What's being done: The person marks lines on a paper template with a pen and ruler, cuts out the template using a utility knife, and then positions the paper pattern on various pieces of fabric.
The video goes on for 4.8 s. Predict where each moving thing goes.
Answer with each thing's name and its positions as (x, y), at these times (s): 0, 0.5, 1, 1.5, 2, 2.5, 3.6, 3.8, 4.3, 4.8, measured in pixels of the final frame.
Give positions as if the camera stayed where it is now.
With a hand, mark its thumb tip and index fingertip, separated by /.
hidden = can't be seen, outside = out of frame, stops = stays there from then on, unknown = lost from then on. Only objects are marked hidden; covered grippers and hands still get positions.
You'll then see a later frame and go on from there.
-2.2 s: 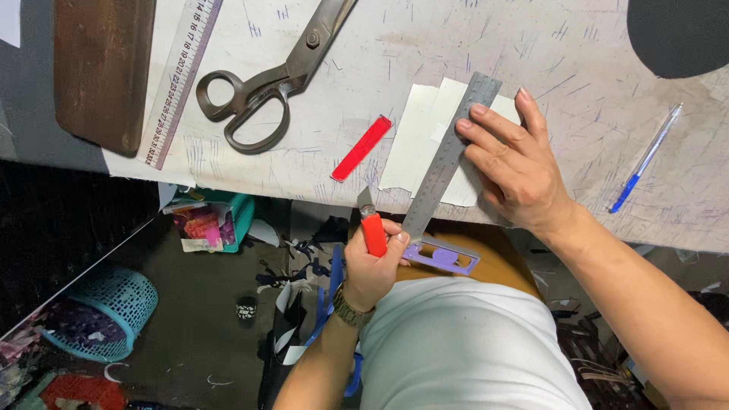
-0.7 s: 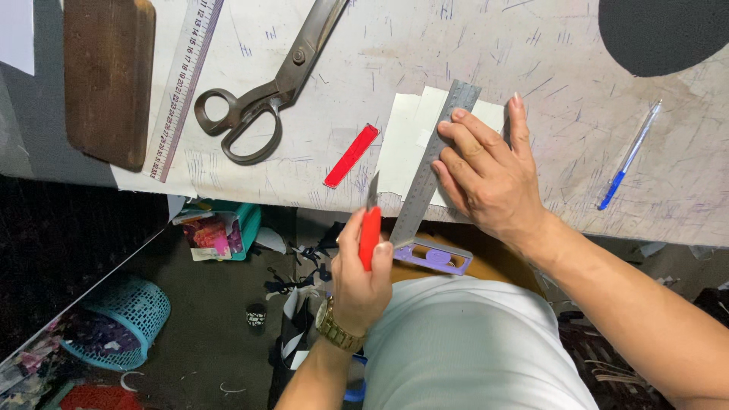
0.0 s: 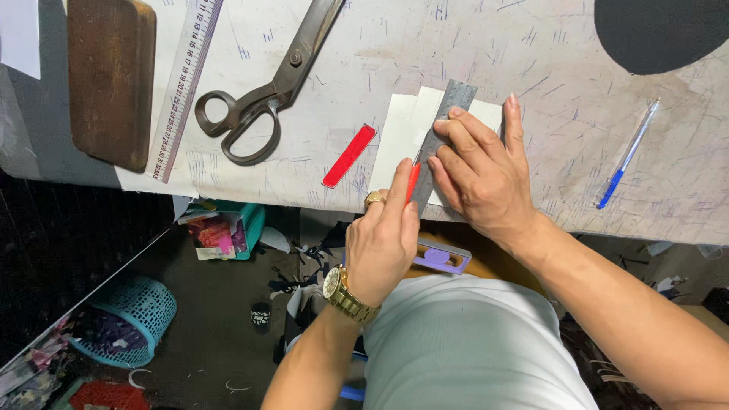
red utility knife: (412, 182) (363, 234) (209, 117) (281, 66) (316, 101) stops
steel try square with purple handle: (431, 171) (426, 174) (306, 72) (335, 22) (310, 54) stops
white paper sheet: (421, 146) (421, 146) (421, 146) (421, 146) (364, 107) (369, 112) stops
narrow white paper strip: hidden hidden (469, 168) (455, 161) (634, 115) (712, 132) (597, 77) (584, 62) (597, 57) (585, 59)
flat red blade case: (349, 156) (349, 156) (349, 156) (349, 156) (309, 128) (299, 123) stops
black curved fabric piece: (661, 25) (661, 25) (661, 25) (661, 25) (661, 25) (661, 25) (581, 82) (570, 88) stops
blue ballpoint pen: (629, 155) (629, 155) (629, 155) (629, 155) (629, 155) (699, 184) (704, 178) stops
left hand: (408, 206)/(407, 163) (402, 245)/(383, 239) (264, 143)/(252, 141) (358, 134)/(328, 99) (454, 69)/(488, 18) (582, 147)/(598, 89) (522, 86)/(535, 46) (527, 103)/(544, 60) (556, 94)/(577, 42) (554, 102)/(567, 50)
right hand: (427, 154)/(436, 152) (437, 158)/(446, 157) (398, 221)/(393, 208) (478, 179)/(487, 173) (637, 141)/(641, 138) (719, 151)/(725, 144) (650, 91)/(632, 79) (640, 60)/(632, 47) (624, 107)/(623, 93) (612, 108)/(612, 96)

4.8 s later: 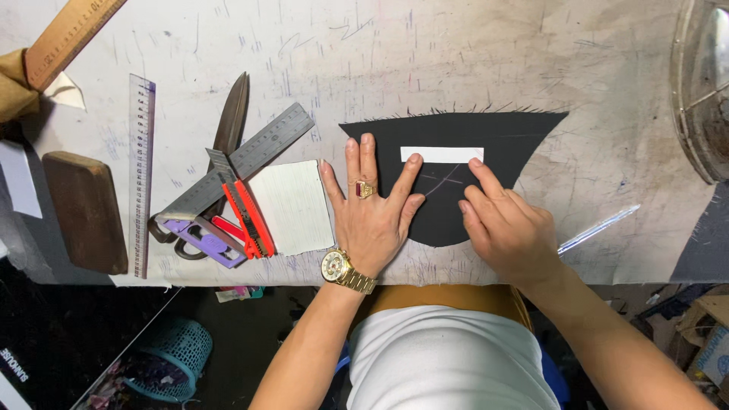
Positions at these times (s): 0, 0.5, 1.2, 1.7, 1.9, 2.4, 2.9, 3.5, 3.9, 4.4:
left hand: (423, 193)/(419, 154) (424, 193)/(422, 154) (426, 192)/(423, 155) (425, 192)/(420, 156) (425, 193)/(419, 157) (424, 191)/(418, 155) (402, 192)/(402, 176) (383, 192)/(384, 209) (398, 196)/(393, 209) (383, 193)/(385, 181)
right hand: (465, 198)/(465, 188) (468, 205)/(466, 194) (475, 205)/(476, 199) (476, 202)/(476, 197) (478, 201)/(478, 197) (470, 201)/(472, 201) (465, 214)/(472, 216) (473, 215)/(482, 226) (472, 216)/(471, 217) (453, 170)/(461, 144)

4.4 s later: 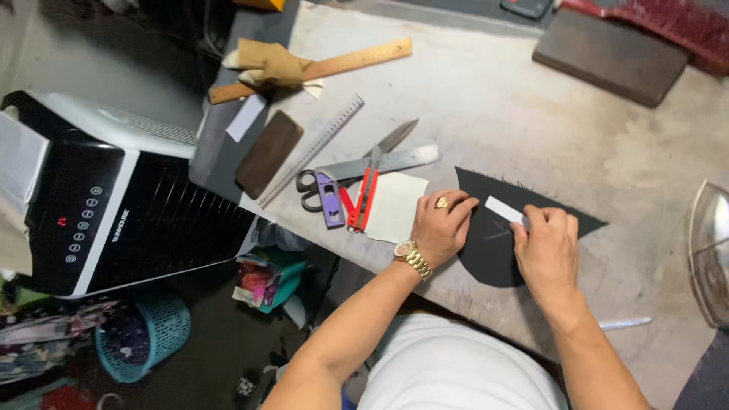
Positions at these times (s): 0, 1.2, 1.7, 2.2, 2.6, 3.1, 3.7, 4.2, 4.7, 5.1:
narrow white paper strip: (507, 211) (409, 214) (456, 185) hidden hidden hidden hidden hidden hidden hidden
black curved fabric piece: (501, 228) (381, 171) (386, 164) stops
round blue plastic basket: hidden hidden hidden (334, 220) (334, 220) (334, 220) (334, 220) (334, 220) (367, 220) (360, 224)
left hand: (469, 206)/(475, 198) (289, 149)/(288, 131) (251, 307)/(248, 296) (328, 317)/(327, 302) (325, 281)/(325, 271) (360, 319)/(363, 307) (322, 304)/(326, 294) (350, 219)/(349, 212) (372, 217)/(375, 213) (365, 218)/(362, 210)
right hand: (515, 224)/(527, 208) (402, 221)/(416, 216) (458, 192)/(471, 179) (337, 302)/(340, 293) (330, 245)/(333, 239) (361, 285)/(368, 278) (361, 265)/(365, 258) (362, 240)/(359, 233) (377, 227)/(382, 217) (370, 231)/(369, 224)

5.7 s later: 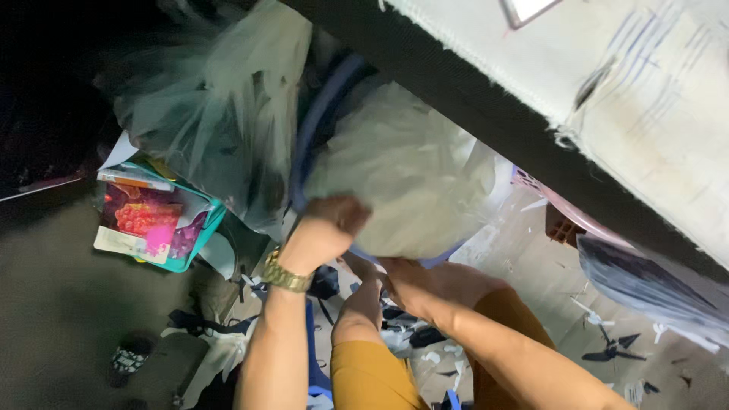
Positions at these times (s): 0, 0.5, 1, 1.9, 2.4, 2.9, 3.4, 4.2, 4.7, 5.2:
large navy fabric piece: hidden hidden hidden hidden (433, 270) (472, 294) (462, 285) (520, 307) outside outside
small navy fabric piece: hidden hidden hidden hidden hidden hidden hidden (403, 319) (622, 315) outside
round blue plastic basket: (387, 165) (461, 222) (461, 222) (461, 222) (461, 222) (461, 222) (461, 222) (461, 222) hidden hidden
white plastic bag: (401, 177) (419, 247) (416, 258) (423, 314) (398, 244) (398, 244) (398, 244) (398, 244) (398, 244) hidden
left hand: (367, 212)/(361, 219) (445, 236)/(427, 216) (440, 245)/(434, 218) (451, 182)/(452, 179) (401, 231)/(405, 234) (399, 336)/(414, 327) (391, 286)/(379, 300) (422, 362)/(430, 357) unknown
right hand: (377, 273)/(375, 257) (419, 166)/(427, 150) (394, 176)/(389, 163) (410, 236)/(410, 220) (413, 263)/(406, 240) (439, 307)/(426, 280) (469, 319)/(458, 289) (529, 349)/(541, 303) unknown

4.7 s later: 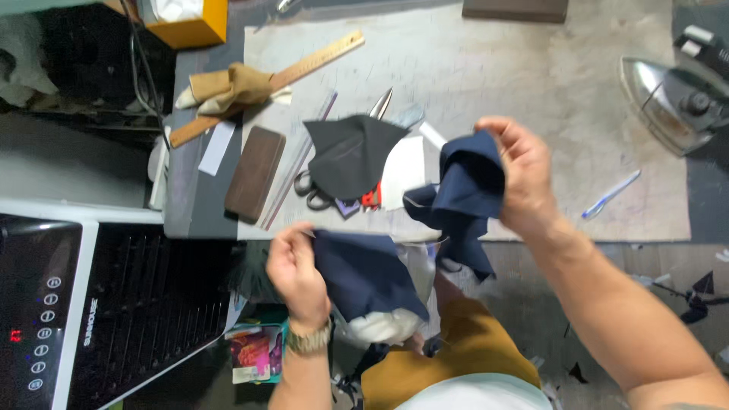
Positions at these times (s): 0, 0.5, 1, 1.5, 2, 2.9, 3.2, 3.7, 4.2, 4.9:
narrow white paper strip: (433, 136) (433, 136) (433, 136) (433, 136) (433, 136) (451, 151) (456, 147) (496, 124) (498, 120) (496, 132)
large navy fabric piece: (465, 196) (515, 133) outside (472, 95) (481, 108) (498, 102) stops
small navy fabric piece: (364, 273) (347, 130) stops
left hand: (299, 232)/(310, 228) (486, 124)/(472, 105) outside (470, 122)/(469, 116) (496, 153)/(487, 146) (448, 140)/(450, 128) (458, 135)/(454, 134) (485, 106)/(487, 102) (490, 133)/(486, 112) (486, 147)/(481, 119)
right hand: (482, 135)/(475, 132) (558, 35)/(545, 38) outside (582, 138)/(566, 128) (557, 134)/(570, 118) (525, 129)/(526, 121) (531, 111)/(533, 102) (512, 125)/(519, 119) (499, 134)/(504, 131) (501, 151)/(505, 151)

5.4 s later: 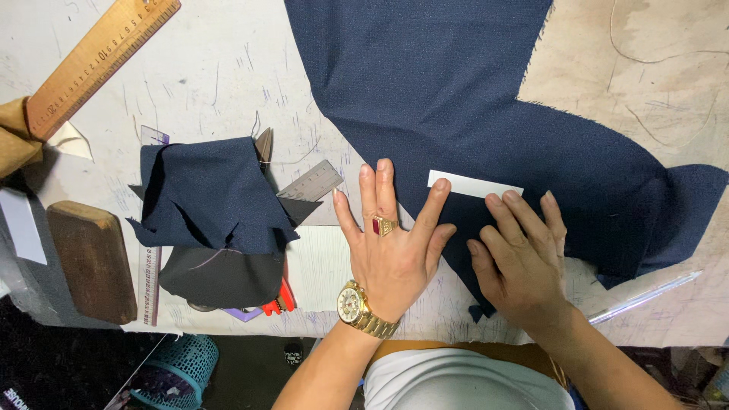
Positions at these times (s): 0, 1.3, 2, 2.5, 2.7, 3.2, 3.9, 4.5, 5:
narrow white paper strip: (475, 186) (488, 187) (485, 184) (482, 189) (453, 257) hidden hidden (381, 338) (381, 338)
large navy fabric piece: (487, 128) (487, 128) (487, 128) (487, 128) (487, 128) (476, 381) (338, 380) (324, 374) hidden
small navy fabric piece: (211, 195) (211, 195) (211, 195) (211, 195) (211, 195) (211, 195) (211, 195) (341, 357) hidden
left hand: (451, 221)/(445, 182) (454, 219)/(447, 178) (453, 218)/(444, 177) (453, 222)/(448, 184) (431, 274)/(426, 246) outside (308, 406)/(314, 386) (291, 404)/(305, 379) (287, 257)/(286, 256)
right hand: (473, 239)/(480, 234) (500, 253)/(508, 240) (500, 248)/(507, 233) (519, 235)/(527, 227) (524, 207)/(578, 174) outside (216, 363)/(207, 371) outside (303, 384)/(290, 367)

